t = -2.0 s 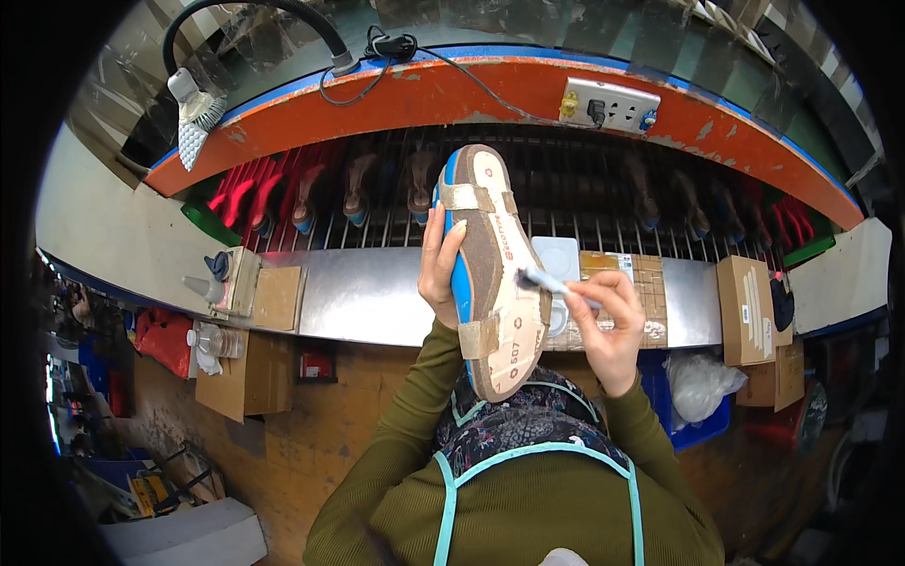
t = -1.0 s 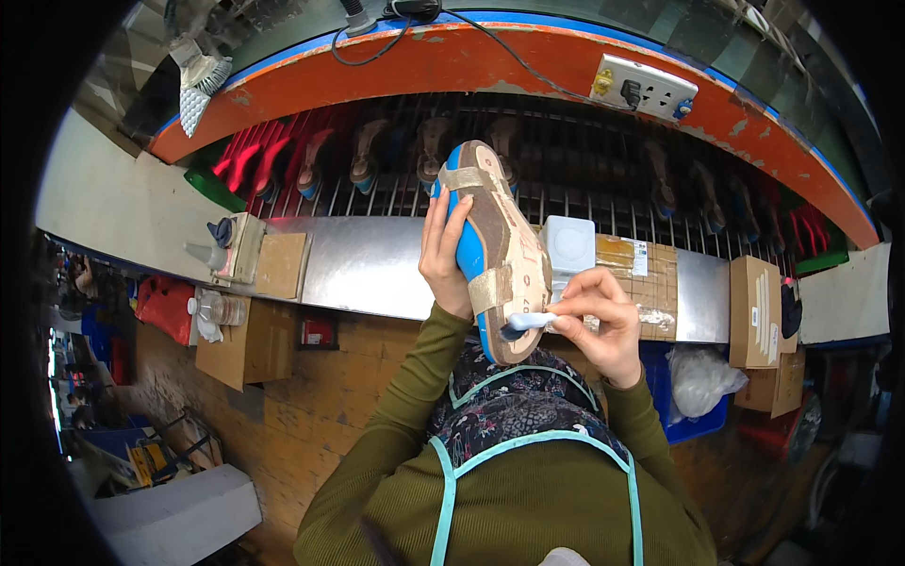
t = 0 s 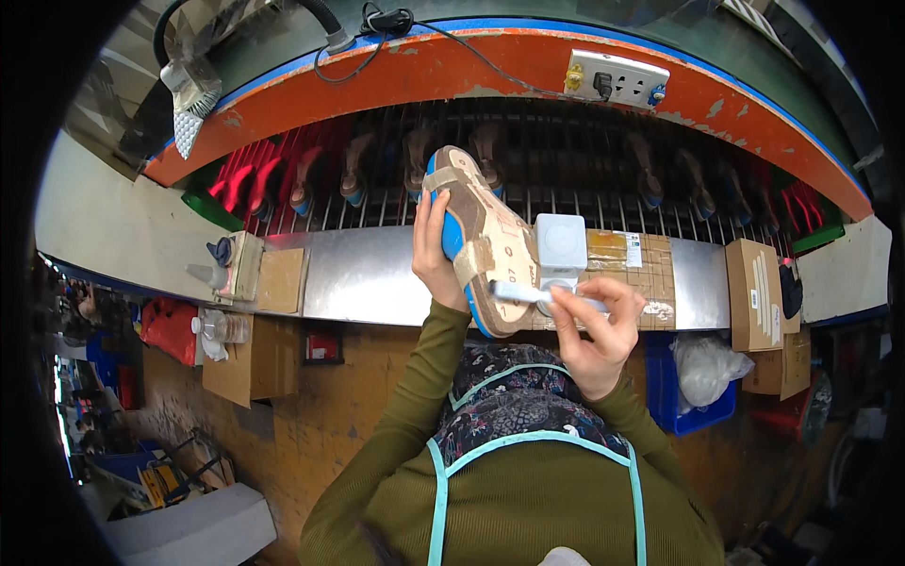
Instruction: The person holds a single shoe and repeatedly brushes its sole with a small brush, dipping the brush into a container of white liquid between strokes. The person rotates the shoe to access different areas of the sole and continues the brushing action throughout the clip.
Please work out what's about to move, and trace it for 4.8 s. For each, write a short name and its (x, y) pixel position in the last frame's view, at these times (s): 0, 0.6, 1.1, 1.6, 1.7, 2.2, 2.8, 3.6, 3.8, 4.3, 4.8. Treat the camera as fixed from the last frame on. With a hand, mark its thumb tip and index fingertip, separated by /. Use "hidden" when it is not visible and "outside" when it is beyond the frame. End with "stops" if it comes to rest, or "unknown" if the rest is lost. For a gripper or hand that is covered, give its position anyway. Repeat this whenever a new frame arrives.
sandal on blue last: (484, 241) (489, 238) (482, 247) (481, 256) (481, 256) (481, 256) (477, 246) (416, 248) (417, 280) (391, 297) (463, 267)
small white brush: (540, 296) (531, 291) (524, 321) (532, 315) (522, 334) (545, 302) (503, 330) (584, 305) (574, 302) (573, 306) (567, 257)
left hand: (479, 226)/(443, 190) (482, 225)/(452, 186) (463, 239)/(471, 195) (462, 239)/(484, 203) (462, 242)/(482, 204) (461, 241)/(483, 202) (485, 241)/(458, 205) (459, 261)/(414, 215) (327, 298)/(384, 220) (343, 283)/(407, 240) (406, 246)/(461, 227)
right hand: (543, 315)/(552, 295) (540, 306)/(542, 287) (535, 323)/(541, 303) (539, 326)/(543, 311) (536, 331)/(540, 315) (545, 315)/(554, 297) (511, 335)/(513, 316) (585, 309)/(588, 307) (578, 304)/(580, 304) (578, 304)/(581, 310) (570, 271)/(579, 262)

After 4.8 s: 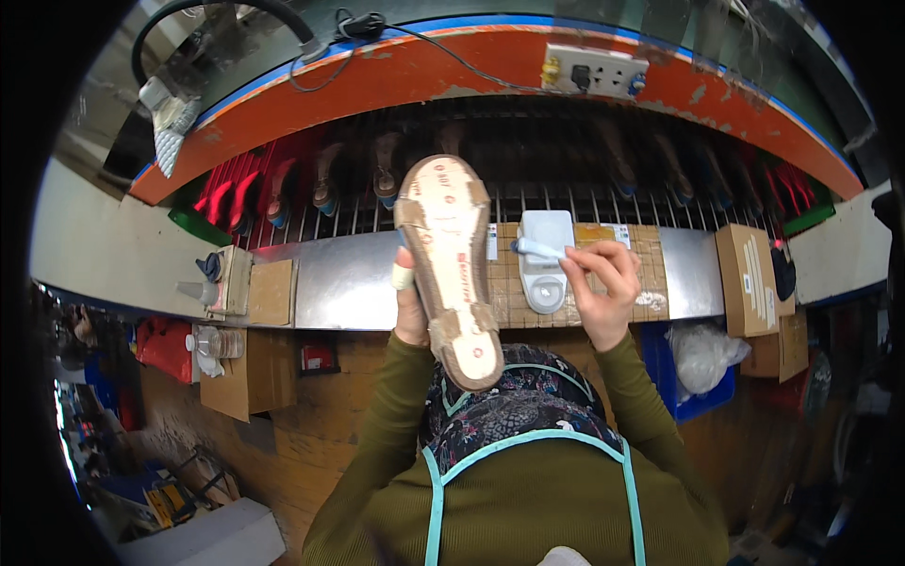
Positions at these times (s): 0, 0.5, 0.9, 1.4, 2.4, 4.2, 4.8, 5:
sandal on blue last: (450, 269) (484, 281) (478, 274) (479, 273) (470, 250) (434, 255) (433, 242) (430, 242)
small white brush: (554, 253) (512, 244) (504, 216) (508, 217) (511, 273) (514, 310) (511, 331) (526, 307)
left hand: (390, 252)/(446, 229) (458, 283)/(477, 254) (455, 274)/(474, 251) (446, 255)/(481, 243) (424, 219)/(472, 217) (393, 242)/(426, 226) (380, 217)/(422, 199) (374, 206)/(418, 188)
right hand: (558, 267)/(567, 258) (521, 253)/(524, 239) (512, 224)/(517, 209) (516, 229)/(522, 212) (518, 278)/(523, 262) (524, 320)/(528, 308) (523, 329)/(526, 313) (531, 320)/(536, 304)

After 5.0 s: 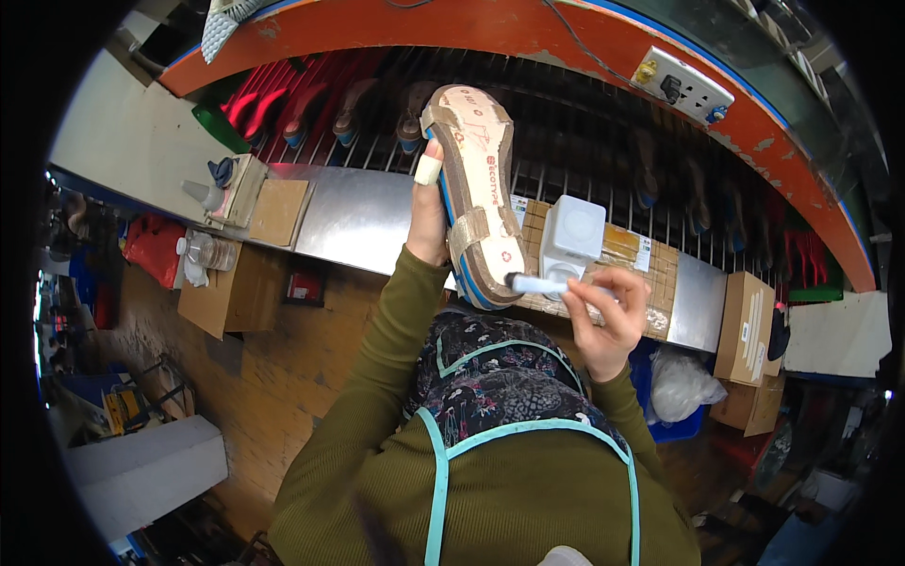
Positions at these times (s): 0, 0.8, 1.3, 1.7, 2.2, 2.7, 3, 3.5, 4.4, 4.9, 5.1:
sandal on blue last: (474, 195) (497, 208) (497, 217) (499, 219) (504, 214) (499, 230) (467, 217) (515, 182) (542, 147) (554, 131) (554, 131)
small white brush: (554, 287) (526, 311) (521, 320) (535, 289) (524, 262) (561, 175) (538, 226) (607, 201) hidden hidden hidden
sandal on blue last: (646, 174) (646, 174) (646, 174) (646, 174) (646, 174) (646, 174) (646, 174) (646, 174) hidden hidden (643, 193)
left hand: (428, 141)/(474, 138) (454, 143)/(509, 151) (446, 157)/(512, 167) (447, 160)/(518, 168) (458, 157)/(510, 165) (464, 189)/(500, 195) (424, 181)/(461, 180) (449, 173)/(480, 189) (397, 174)/(418, 183) (411, 181)/(425, 185) (430, 187)/(440, 187)
right hand: (554, 301)/(567, 287) (539, 314)/(546, 298) (530, 319)/(541, 301) (536, 306)/(548, 287) (534, 275)/(541, 263) (565, 187)/(571, 183) (534, 240)/(535, 247) (566, 204)/(584, 210) (564, 176)/(577, 175) (624, 178)/(632, 180) (645, 181)/(662, 183)

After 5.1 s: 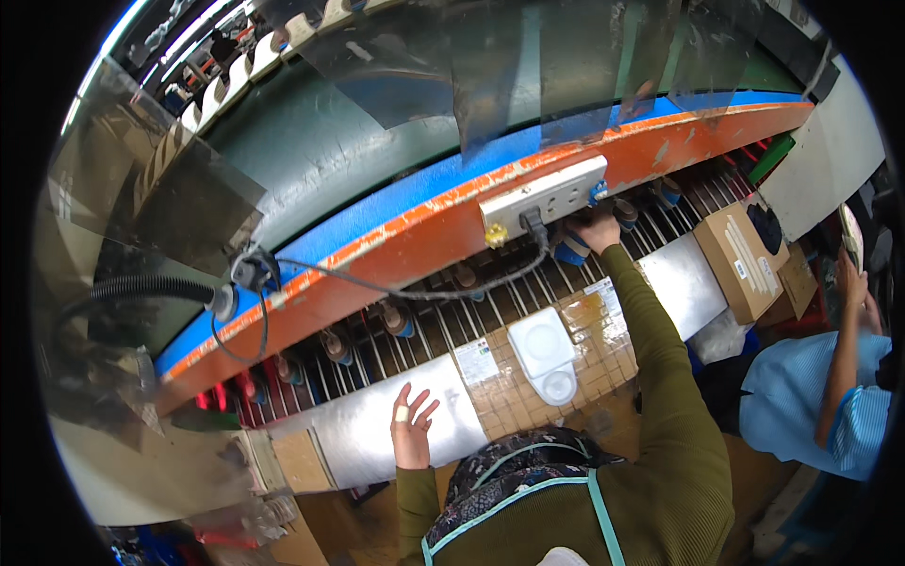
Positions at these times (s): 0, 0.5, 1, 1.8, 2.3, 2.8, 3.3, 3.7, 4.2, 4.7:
small white brush: hidden (663, 327) (554, 406) (597, 379) (572, 373) (583, 382) (580, 414) (545, 396) (544, 379) (548, 392)
sandal on blue last: (571, 243) (568, 393) (504, 467) (482, 452) (405, 519) (444, 550) (531, 485) (541, 489) (531, 487) (528, 488)
left hand: (402, 403)/(408, 386) (532, 412)/(546, 375) (508, 482)/(495, 417) (471, 476)/(457, 423) (412, 551)/(317, 469) (458, 504)/(345, 502) (514, 437)/(475, 441) (517, 439)/(498, 446) (524, 441)/(502, 449) (525, 439)/(500, 446)
right hand: (564, 226)/(580, 212) (612, 393)/(642, 351) (554, 464)/(563, 432) (602, 380)/(602, 382) (577, 373)/(581, 371) (585, 380)/(588, 388) (589, 417)/(591, 408) (556, 402)/(557, 392) (551, 384)/(555, 370) (557, 394)/(558, 383)

